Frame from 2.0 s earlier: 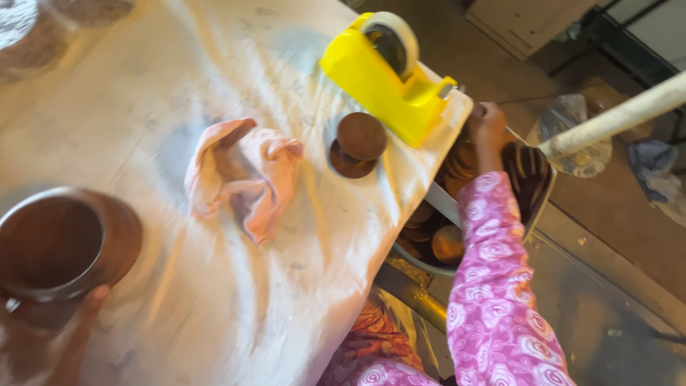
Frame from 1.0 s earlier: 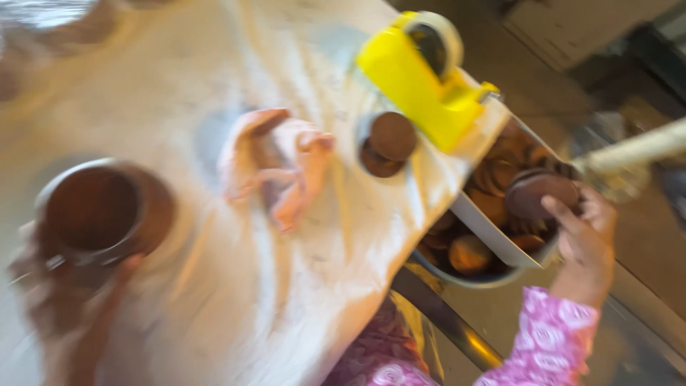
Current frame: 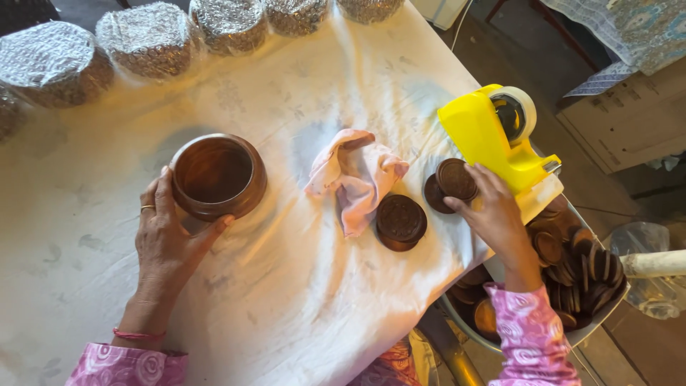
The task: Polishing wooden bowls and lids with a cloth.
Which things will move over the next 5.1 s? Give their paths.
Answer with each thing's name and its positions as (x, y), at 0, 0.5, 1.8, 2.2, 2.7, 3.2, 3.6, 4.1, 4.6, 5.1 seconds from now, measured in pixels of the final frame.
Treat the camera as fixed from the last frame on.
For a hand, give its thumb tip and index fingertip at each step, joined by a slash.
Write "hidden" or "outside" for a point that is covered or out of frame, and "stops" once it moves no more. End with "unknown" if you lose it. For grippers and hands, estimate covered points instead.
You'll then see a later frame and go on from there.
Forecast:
pink cloth: (357, 178) (357, 178) (357, 178) (337, 188) (97, 249) (98, 261) (120, 234) (91, 281) (152, 189) (113, 238)
plain brown wooden lid: (457, 179) (463, 176) (262, 234) (246, 218) (112, 172) (92, 182) (137, 194) (118, 188) (150, 199) (160, 203)
left hand: (229, 220)/(164, 166) (230, 218)/(161, 167) (211, 208)/(270, 197) (185, 199)/(249, 178) (39, 178)/(118, 137) (36, 185)/(90, 143) (85, 176)/(122, 161) (77, 174)/(123, 145) (116, 183)/(163, 174) (75, 199)/(140, 167)
right hand: (449, 200)/(469, 167) (439, 197)/(466, 154) (300, 248)/(280, 181) (348, 188)/(325, 164) (152, 221)/(92, 204) (124, 238)/(79, 219) (141, 221)/(102, 189) (113, 255)/(98, 195) (159, 176)/(149, 165) (124, 240)/(94, 197)

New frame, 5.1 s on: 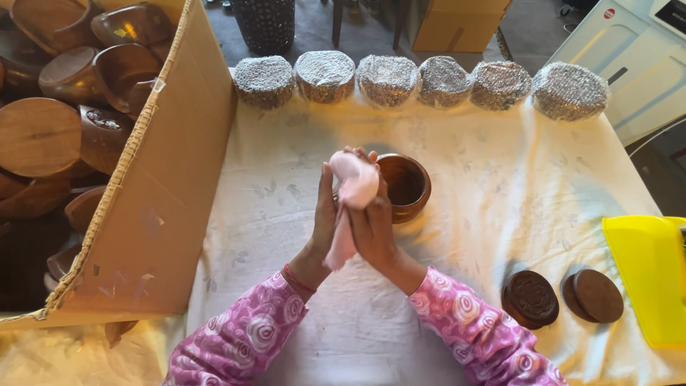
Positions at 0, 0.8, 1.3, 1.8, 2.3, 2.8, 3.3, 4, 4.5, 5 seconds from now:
pink cloth: (352, 195) (402, 158) (550, 239) (638, 276) (612, 258) outside (680, 266) (428, 229) (354, 221) (347, 220)
plain brown wooden lid: (359, 189) (371, 197) (399, 179) (406, 182) stops
plain brown wooden lid: (597, 296) (597, 296) (597, 296) (597, 296) (597, 296) (619, 269) (527, 239) (379, 190) (344, 178) (339, 168)
dark carved wooden lid: (530, 297) (530, 297) (530, 297) (530, 297) (544, 294) (505, 272) stops
left hand: (316, 166)/(353, 161) (371, 182)/(384, 196) (389, 165)/(390, 152) (410, 179)/(420, 164) (530, 323)/(549, 258) (577, 297)/(589, 252) (595, 307)/(616, 278) (349, 167)/(385, 161) (324, 156)/(362, 151) (310, 149)/(349, 133)
right hand: (343, 201)/(341, 167) (399, 154)/(405, 158) (568, 226)/(556, 210) (656, 238)/(652, 234) (668, 246)/(668, 232) outside outside (443, 193)/(443, 197) (354, 176)/(352, 149) (344, 189)/(340, 160)

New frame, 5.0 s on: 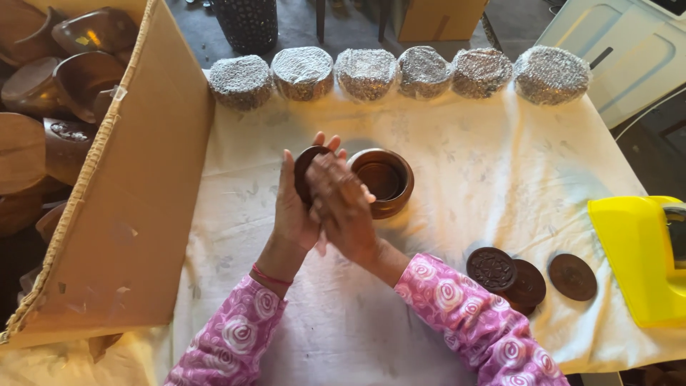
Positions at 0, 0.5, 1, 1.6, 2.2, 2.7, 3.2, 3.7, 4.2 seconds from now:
pink cloth: (325, 227) (335, 209) (331, 220) (335, 208) (327, 221) (335, 227) (332, 238) (326, 224) (318, 220)
plain brown wooden lid: (312, 175) (320, 187) (321, 191) (327, 182) (318, 190) (326, 193) (318, 188) (310, 184) (302, 189)
left hand: (287, 155)/(326, 137) (299, 158)/(328, 165) (298, 164)/(344, 149) (312, 165)/(347, 155) (303, 163)/(342, 153) (313, 167)/(351, 153) (306, 168)/(346, 153) (284, 164)/(306, 168) (286, 163)/(310, 157)
right hand: (323, 194)/(317, 165) (344, 180)/(343, 154) (335, 188)/(327, 163) (341, 178)/(340, 152) (330, 187)/(321, 166) (335, 185)/(329, 160) (327, 195)/(317, 170) (332, 193)/(335, 168) (316, 211)/(324, 181)

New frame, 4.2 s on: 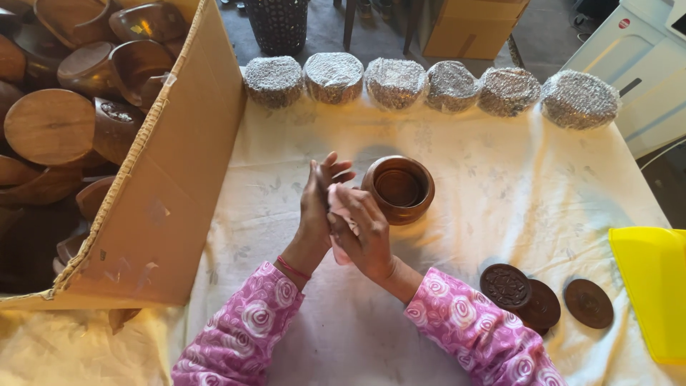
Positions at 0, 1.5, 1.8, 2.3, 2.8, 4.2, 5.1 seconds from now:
pink cloth: (339, 220) (444, 265) (534, 239) (550, 239) hidden (450, 221) (347, 181)
plain brown wooden lid: (324, 190) (402, 188) stops
plain brown wooden lid: (588, 303) (588, 303) (588, 303) (588, 303) (588, 303) (358, 180) (365, 157)
left hand: (310, 163)/(333, 159) (384, 176)/(391, 148) (416, 201)/(432, 180) (378, 155)/(389, 136) (545, 244)/(556, 221) (333, 153)/(364, 143) (330, 148)/(371, 134)
right hand: (337, 211)/(348, 182) (438, 229)/(431, 222) (558, 207)/(551, 208) (596, 215)/(583, 213) (433, 237)/(443, 221) (446, 229)/(448, 203) (352, 201)/(349, 175)

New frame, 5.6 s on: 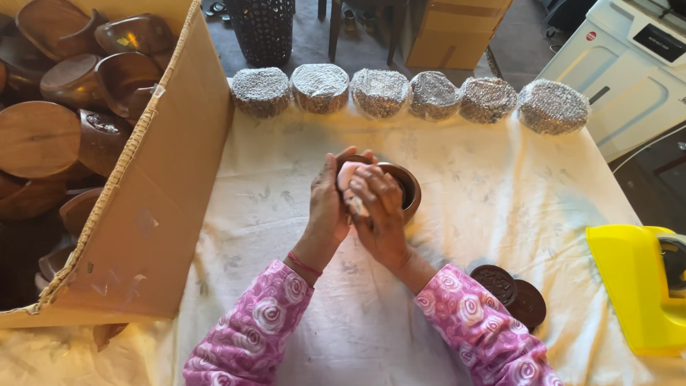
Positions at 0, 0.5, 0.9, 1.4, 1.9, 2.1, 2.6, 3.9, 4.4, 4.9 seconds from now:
pink cloth: (350, 180) (372, 209) (365, 202) (372, 196) (353, 215) (367, 198) (363, 196) (354, 246) (519, 216) (543, 216)
plain brown wooden lid: (352, 167) (364, 197) (353, 204) (353, 202) (353, 200) (353, 199) (349, 197) (355, 166) (391, 185) (402, 187)
left hand: (322, 158)/(350, 149) (352, 172)/(375, 183) (331, 165)/(374, 154) (349, 168)/(386, 159) (331, 163)/(358, 153) (341, 163)/(374, 151) (332, 162)/(365, 146) (337, 158)/(347, 134) (376, 164)/(377, 155) (380, 167)/(383, 157)
right hand: (352, 206)/(352, 183) (387, 191)/(382, 178) (367, 196)/(370, 173) (370, 199)/(378, 172) (359, 210)/(359, 184) (369, 196)/(371, 172) (360, 201)/(362, 171) (362, 213)/(358, 208) (517, 200)/(522, 190) (553, 200)/(564, 194)

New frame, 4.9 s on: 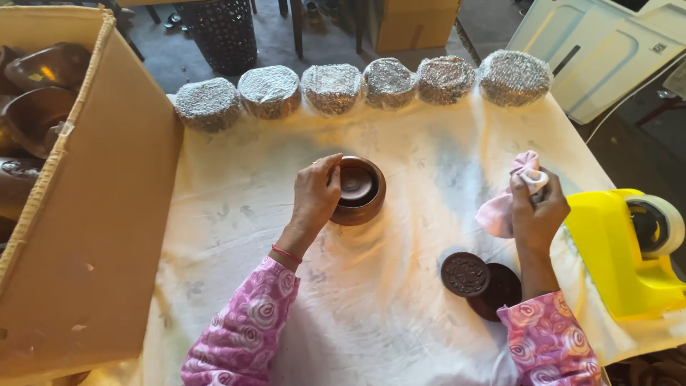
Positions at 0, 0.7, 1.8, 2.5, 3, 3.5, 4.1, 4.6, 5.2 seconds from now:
pink cloth: (510, 195) (536, 193) (545, 191) (541, 190) (538, 190) (480, 216) (493, 233) stops
dark carved wooden lid: (465, 273) (468, 270) (480, 225) stops
reddish-brown wooden lid: hidden hidden (480, 292) (482, 289) (474, 260) (464, 260) stops
left hand: (337, 166)/(340, 155) (457, 301)/(489, 243) (456, 230)/(461, 224) (477, 283)/(478, 240) (465, 294)/(474, 247) (456, 252)/(461, 217) (453, 273)/(459, 226) stops
right hand: (518, 178)/(528, 169) (555, 170)/(555, 171) (571, 170)/(570, 167) (562, 169)/(561, 168) (557, 168)/(558, 168) (494, 194)/(504, 186) outside outside outside

